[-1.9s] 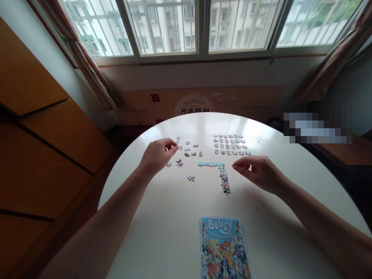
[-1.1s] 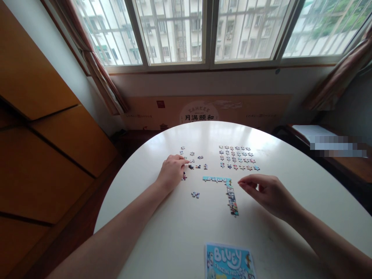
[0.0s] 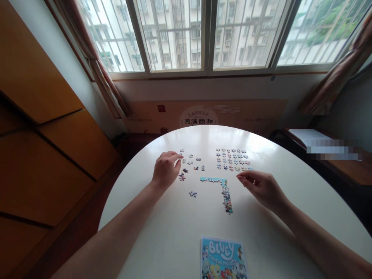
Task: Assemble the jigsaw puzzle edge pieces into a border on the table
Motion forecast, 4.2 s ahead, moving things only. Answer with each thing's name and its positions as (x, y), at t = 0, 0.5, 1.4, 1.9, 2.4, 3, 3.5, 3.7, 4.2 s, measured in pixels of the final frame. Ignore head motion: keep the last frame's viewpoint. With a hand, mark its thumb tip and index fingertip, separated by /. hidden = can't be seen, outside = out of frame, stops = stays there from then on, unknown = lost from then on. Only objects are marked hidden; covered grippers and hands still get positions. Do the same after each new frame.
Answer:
light multicolored puzzle edge piece: (190, 163) (190, 163) (190, 163) (190, 163) (190, 163) (193, 163) (194, 162) (195, 159) (228, 184)
left hand: (178, 160)/(183, 158) (181, 150)/(183, 150) (187, 154)/(191, 153) (188, 163)/(189, 161) (186, 163)/(188, 162) (190, 164)/(191, 162) (192, 164)/(192, 160) (194, 163)/(193, 159) (222, 186)/(224, 183)
right hand: (239, 178)/(238, 179) (241, 175)/(240, 177) (242, 175)/(241, 175) (243, 174)/(241, 175) (243, 174)/(241, 175) (245, 173)/(244, 174) (245, 174)/(244, 175) (245, 176)/(243, 176) (242, 190)/(240, 189)

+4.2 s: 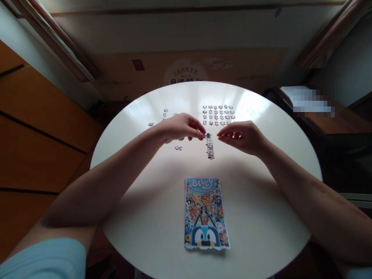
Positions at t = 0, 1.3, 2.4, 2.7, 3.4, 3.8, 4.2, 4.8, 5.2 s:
light multicolored puzzle edge piece: (208, 136) (207, 154) (209, 159) stops
left hand: (202, 138)/(204, 136) (206, 156)/(206, 154) (203, 152)/(211, 156) stops
right hand: (219, 138)/(218, 139) (212, 159)/(209, 156) (216, 161)/(212, 160) (216, 162)/(213, 163) (218, 158)/(218, 160) (219, 163)/(217, 164) (221, 164)/(217, 163) (221, 163)/(216, 163) (219, 164)/(213, 163)

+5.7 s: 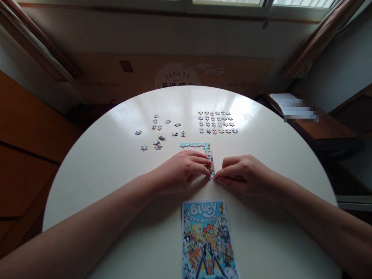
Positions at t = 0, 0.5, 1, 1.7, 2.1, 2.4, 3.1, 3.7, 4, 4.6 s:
left hand: (201, 170)/(213, 180) (199, 168)/(214, 173) (202, 170)/(212, 178) (209, 178)/(217, 181) (207, 179)/(217, 181) (198, 174)/(211, 180) (196, 177)/(210, 187) (198, 177)/(213, 188) (197, 175)/(212, 188) (169, 153)/(175, 156)
right hand: (221, 181)/(216, 183) (221, 180)/(215, 181) (220, 179)/(215, 180) (227, 160)/(224, 163) (226, 160)/(223, 163) (223, 159)/(216, 158) (219, 158)/(211, 158) (220, 158)/(213, 157) (221, 157)/(213, 156) (236, 141)/(229, 141)

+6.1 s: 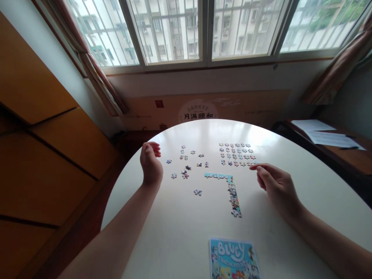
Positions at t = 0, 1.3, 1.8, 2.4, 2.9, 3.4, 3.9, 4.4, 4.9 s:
left hand: (148, 146)/(158, 148) (196, 167)/(200, 166) (191, 163)/(194, 163) (185, 153)/(186, 155) (200, 155)/(199, 152) (200, 157)/(199, 157) (183, 134)/(184, 132) (183, 145)/(185, 145) (175, 143)/(178, 141)

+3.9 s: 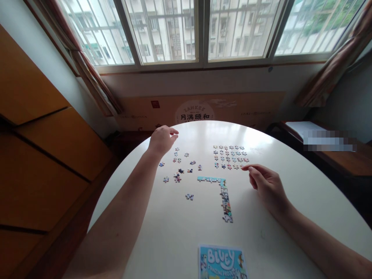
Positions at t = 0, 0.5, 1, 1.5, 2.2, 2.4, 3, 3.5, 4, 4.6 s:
left hand: (177, 136)/(178, 135) (176, 148)/(179, 147) (169, 145)/(172, 144) (184, 153)/(182, 156) (185, 145)/(181, 148) (176, 134)/(172, 135) (157, 130)/(155, 130) (153, 123)/(151, 123) (150, 115)/(150, 114) (163, 151)/(165, 149)

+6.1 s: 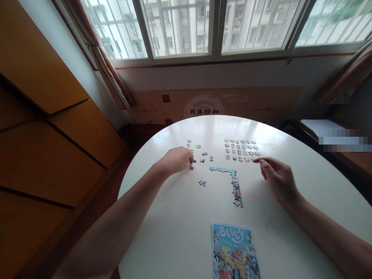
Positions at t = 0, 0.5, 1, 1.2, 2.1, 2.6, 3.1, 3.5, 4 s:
reddish puzzle piece: (191, 167) (196, 165) (196, 165) (197, 168) (195, 170) (199, 170) (222, 185) (229, 193) (233, 190)
left hand: (188, 162)/(190, 164) (194, 164)/(195, 164) (193, 167)/(195, 166) (195, 170)/(195, 168) (192, 171)/(194, 172) (195, 170)/(199, 172) (215, 185)/(225, 178) (223, 192)/(231, 187) (226, 185)/(228, 186)
right hand: (260, 159)/(253, 161) (263, 157)/(256, 159) (263, 157)/(255, 158) (263, 158)/(255, 159) (260, 161)/(253, 162) (257, 164)/(250, 166) (237, 189)/(230, 185) (236, 197)/(231, 199) (241, 198)/(236, 199)

